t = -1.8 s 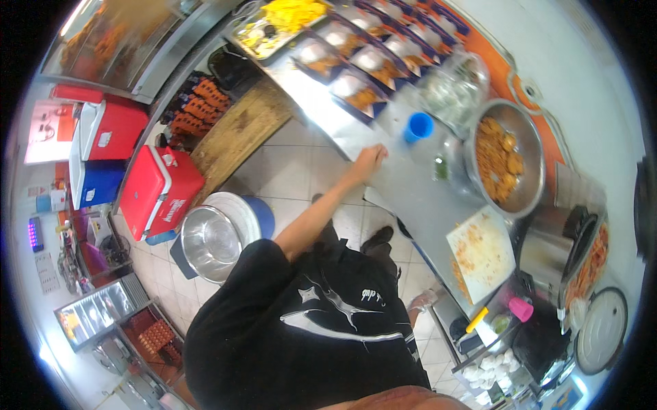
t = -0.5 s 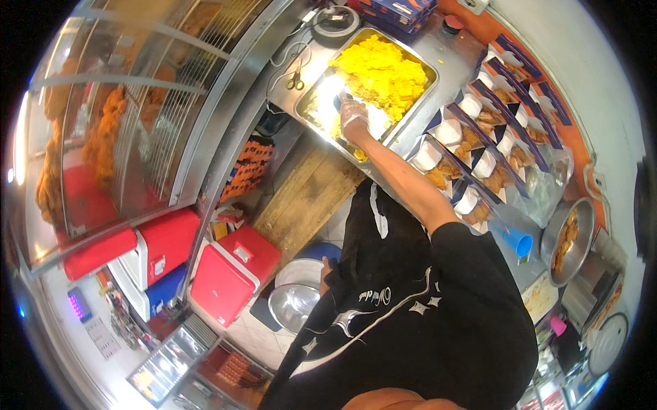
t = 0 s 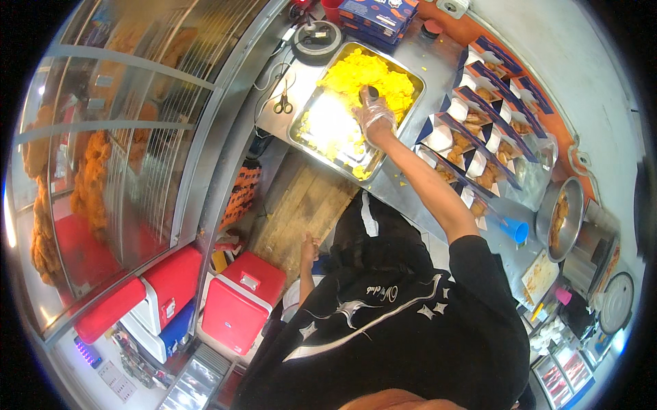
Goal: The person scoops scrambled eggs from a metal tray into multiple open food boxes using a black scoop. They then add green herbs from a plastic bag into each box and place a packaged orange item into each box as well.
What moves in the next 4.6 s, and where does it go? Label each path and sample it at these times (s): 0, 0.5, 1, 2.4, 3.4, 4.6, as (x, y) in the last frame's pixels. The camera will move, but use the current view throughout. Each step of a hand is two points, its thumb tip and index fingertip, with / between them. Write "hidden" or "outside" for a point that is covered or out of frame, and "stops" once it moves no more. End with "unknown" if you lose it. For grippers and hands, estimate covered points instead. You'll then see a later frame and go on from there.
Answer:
small black scoop: (369, 95) (364, 99) (407, 125) (447, 173) (425, 158) (378, 103)
left hand: (306, 231)/(318, 243) (307, 229)/(315, 240) (349, 202)/(347, 211) (400, 187)/(393, 177) (335, 213)/(330, 218) (311, 238)/(305, 246)
right hand: (358, 109)/(368, 87) (365, 104)/(376, 97) (377, 117)/(370, 130) (434, 182)/(444, 169) (409, 169)/(423, 155) (354, 97)/(367, 97)

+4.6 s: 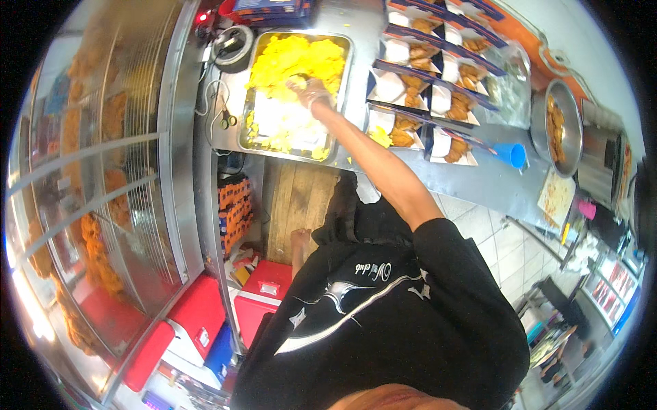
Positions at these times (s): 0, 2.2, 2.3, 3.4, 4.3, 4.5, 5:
small black scoop: (297, 83) (457, 157) (456, 158) (312, 67) (300, 57) (330, 47) (417, 78)
left hand: (310, 229)/(307, 238) (428, 163)/(428, 173) (428, 164)/(428, 173) (321, 208)/(316, 224) (305, 216)/(301, 230) (306, 211)/(303, 226) (321, 166)/(314, 184)
right hand: (285, 84)/(302, 77) (451, 167)/(460, 151) (449, 164)/(458, 151) (306, 82)/(312, 64) (288, 58)/(300, 71) (331, 41)/(333, 54) (422, 74)/(421, 88)

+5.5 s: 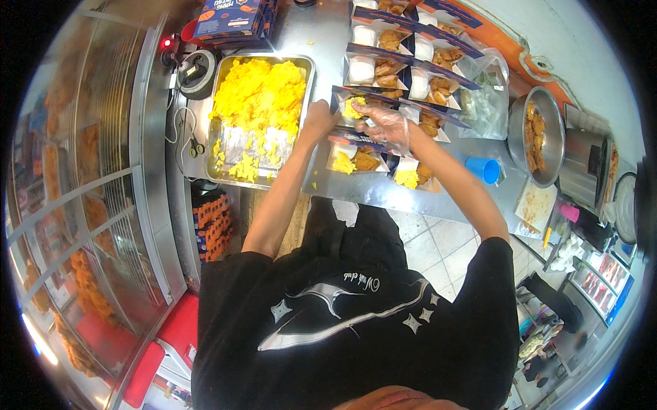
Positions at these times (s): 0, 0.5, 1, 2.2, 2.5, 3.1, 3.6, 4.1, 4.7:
small black scoop: (355, 108) (364, 97) (374, 107) (358, 111) (255, 92) (253, 98) (240, 103) (400, 114) (416, 123)
left hand: (335, 110)/(325, 112) (332, 112)/(330, 109) (342, 116)/(339, 90) (298, 132)/(299, 140) (289, 223)/(285, 234) (297, 256)/(294, 262) (286, 253)/(281, 260) (293, 247)/(289, 253) (315, 204)/(309, 210)
right hand: (354, 103)/(354, 116) (360, 93)/(360, 97) (376, 100)/(380, 106) (364, 126)/(366, 112) (261, 103)/(263, 86) (248, 109)/(262, 97) (232, 103)/(245, 116) (407, 109)/(387, 111) (415, 119)/(416, 112)

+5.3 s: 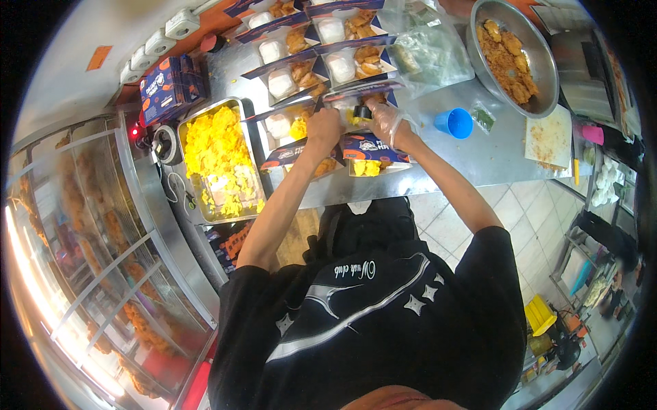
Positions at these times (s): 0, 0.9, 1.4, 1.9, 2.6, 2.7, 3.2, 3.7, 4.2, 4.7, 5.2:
small black scoop: (361, 113) (361, 114) (224, 142) (220, 147) (203, 136) (199, 139) (272, 79) (295, 81) (300, 71) (253, 91) (220, 138)
left hand: (338, 128)/(333, 121) (333, 150)/(330, 143) (282, 250)/(283, 260) (325, 269)/(322, 275) (312, 269)/(307, 273) (310, 269)/(306, 273) (312, 263)/(308, 265) (308, 262)/(305, 262) (312, 259)/(308, 262) (320, 260)/(315, 264) (319, 266)/(317, 270)
right hand: (366, 124)/(367, 103) (368, 123)/(366, 105) (225, 149)/(226, 124) (226, 147)/(216, 141) (191, 144)/(216, 131) (189, 153)/(210, 139) (270, 99)/(268, 75) (322, 84)/(290, 68) (299, 80)/(295, 64) (260, 101)/(255, 84) (221, 145)/(223, 137)

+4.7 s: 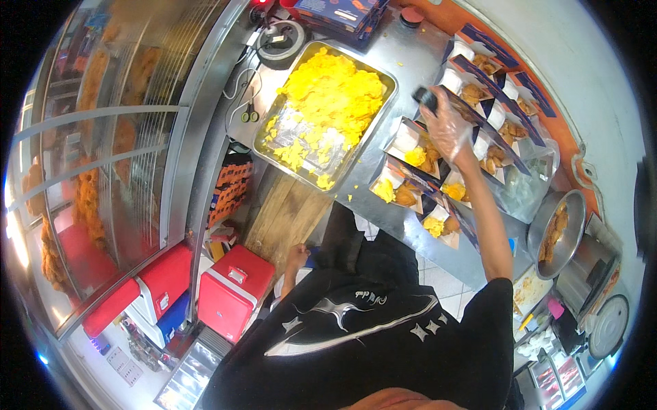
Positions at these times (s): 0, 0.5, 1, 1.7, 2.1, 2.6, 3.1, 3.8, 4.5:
small black scoop: (425, 98) (334, 88) (330, 85) (492, 119) (496, 160) (488, 154) (489, 156) (499, 159) (319, 114)
left hand: (308, 252)/(303, 254) (299, 255)/(297, 257) (295, 250)/(291, 252) (288, 239)/(287, 240) (295, 239)/(292, 238) (294, 243)/(290, 242) (296, 243)/(294, 242) (298, 243)/(294, 244) (297, 253)/(303, 255)
right hand: (423, 113)/(430, 96) (331, 95)/(335, 89) (319, 89)/(336, 91) (491, 112)/(484, 131) (489, 159)/(493, 151) (486, 169)/(493, 157) (483, 166)/(494, 149) (491, 163)/(499, 147) (330, 123)/(324, 111)

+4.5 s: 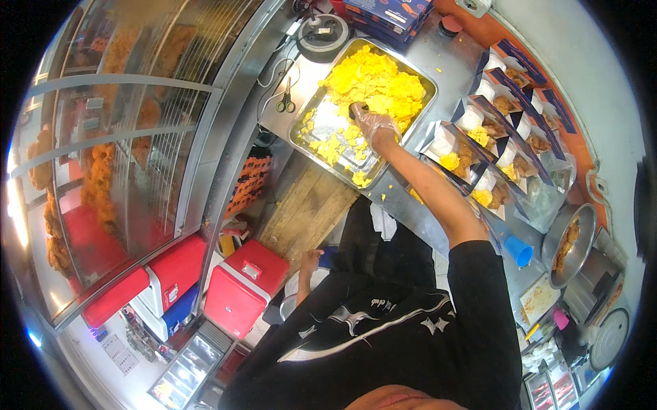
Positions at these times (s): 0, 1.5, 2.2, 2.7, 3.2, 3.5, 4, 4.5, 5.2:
small black scoop: (356, 111) (494, 91) (382, 89) (357, 96) (364, 92) (376, 87) (405, 79) (536, 143) (534, 146)
left hand: (318, 251)/(323, 253) (325, 247)/(329, 250) (326, 246)/(331, 248) (319, 258)/(324, 259) (316, 249)/(321, 251) (312, 244)/(317, 247) (307, 239)/(310, 239) (315, 238)/(319, 239) (317, 235)/(321, 237)
right hand: (367, 121)/(361, 108) (497, 112)/(496, 85) (391, 97)/(392, 83) (363, 102)/(362, 91) (360, 93)/(362, 96) (364, 80)/(375, 85) (394, 89)/(400, 87) (532, 152)/(541, 137) (534, 160)/(541, 143)

